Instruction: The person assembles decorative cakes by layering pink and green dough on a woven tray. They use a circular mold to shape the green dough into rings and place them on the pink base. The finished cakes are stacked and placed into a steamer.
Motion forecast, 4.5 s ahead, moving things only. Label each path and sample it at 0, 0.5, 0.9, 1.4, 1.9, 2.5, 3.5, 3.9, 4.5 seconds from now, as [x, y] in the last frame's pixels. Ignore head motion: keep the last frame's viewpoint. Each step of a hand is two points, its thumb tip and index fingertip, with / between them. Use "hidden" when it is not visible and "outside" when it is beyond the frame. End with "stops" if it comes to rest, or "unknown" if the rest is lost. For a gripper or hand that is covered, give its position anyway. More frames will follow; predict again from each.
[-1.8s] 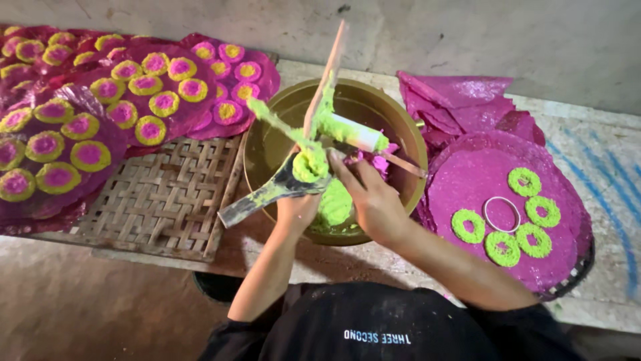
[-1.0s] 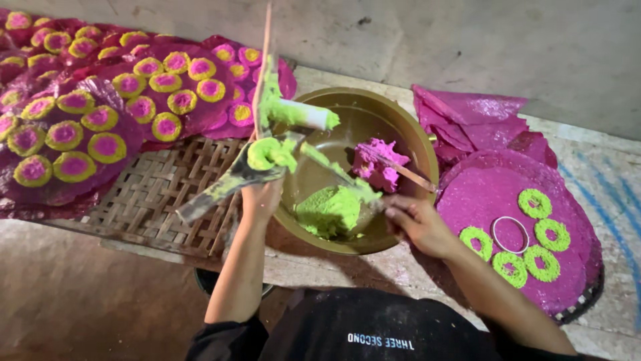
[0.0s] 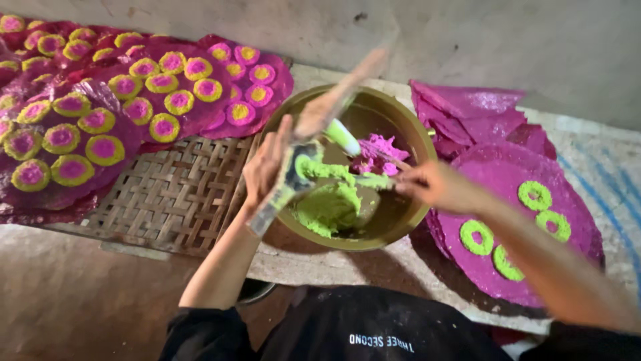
wooden dough press with brass nozzle: [302, 160] [292, 170] [315, 185] [275, 144] [264, 133] [369, 188] [592, 239] [591, 258] [537, 224]
wooden spatula with green dough: [366, 179] [382, 180] [388, 189] [329, 190] [331, 161] hidden [415, 207] stops
left hand: [305, 153]/[285, 118] [310, 182]/[310, 160] [312, 189]/[318, 158] [296, 154]/[286, 131] [289, 150]/[280, 126] [363, 224]/[367, 192] [584, 267]/[582, 235] [535, 191]/[569, 173] [468, 169]/[482, 172]
right hand: [392, 186]/[385, 183] [409, 198]/[395, 179] [368, 198]/[369, 189] [362, 208]/[355, 194] [353, 190]/[350, 174] [419, 166]/[392, 124] outside/[597, 274] outside/[584, 294] [577, 240]/[564, 273]

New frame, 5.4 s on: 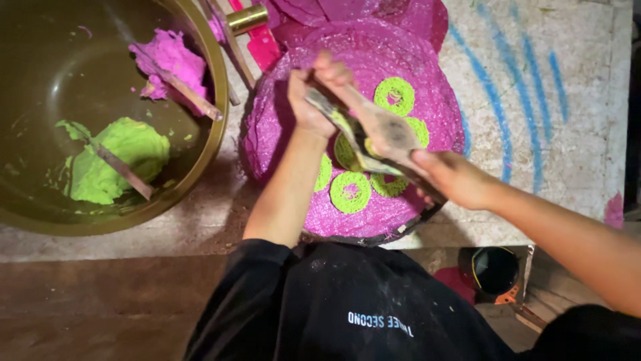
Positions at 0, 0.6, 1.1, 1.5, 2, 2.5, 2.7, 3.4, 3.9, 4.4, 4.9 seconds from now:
wooden dough press with brass nozzle: [379, 138] [519, 184] [531, 194] [523, 196] [513, 192] [512, 190] [512, 189] [483, 172] [482, 179] [485, 177] [455, 164]
white ring mold: hidden [365, 148] [354, 140] [356, 140] [356, 137] [356, 134] [339, 93] [284, 128] [271, 30] [316, 101] [334, 116]
left hand: [306, 64]/[325, 68] [373, 157]/[375, 136] [369, 124]/[374, 128] [360, 133]/[365, 132] [362, 155]/[351, 98] [366, 155]/[356, 98] [349, 123]/[327, 65] [252, 157]/[242, 140] [258, 74]/[253, 65] [300, 118]/[309, 116] [331, 130]/[337, 115]
right hand: [421, 155]/[416, 184] [560, 245]/[477, 203] [561, 260]/[486, 214] [551, 257]/[478, 212] [541, 250]/[472, 214] [538, 247]/[470, 212] [536, 247]/[469, 211] [511, 230]/[452, 198] [507, 237]/[452, 203] [506, 234]/[451, 204] [485, 212]/[436, 181]

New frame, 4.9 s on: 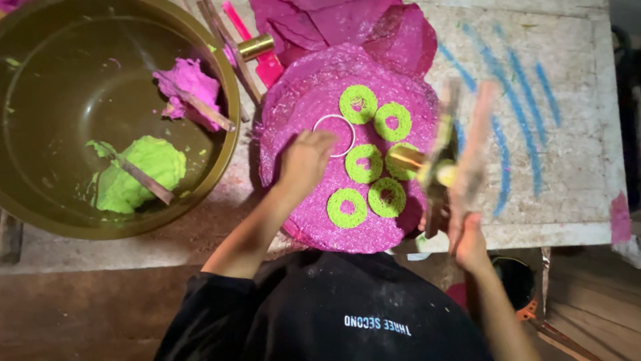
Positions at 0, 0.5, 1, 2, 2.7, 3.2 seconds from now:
wooden dough press with brass nozzle: [448, 172] [356, 120] [351, 118] [440, 94] [453, 151] [284, 333]
white ring mold: [334, 135] [332, 144] [332, 144] [331, 138] [312, 176] [270, 215]
left hand: [331, 147]/[337, 134] [260, 59]/[289, 75] [273, 68]/[289, 84] [334, 161]/[326, 101] [320, 192]/[301, 132] [274, 336]/[298, 294]
right hand: [479, 214]/[432, 190] [393, 121]/[396, 161] [381, 120]/[394, 146] [481, 125]/[445, 147] [475, 197]/[438, 196] [328, 348]/[321, 281]

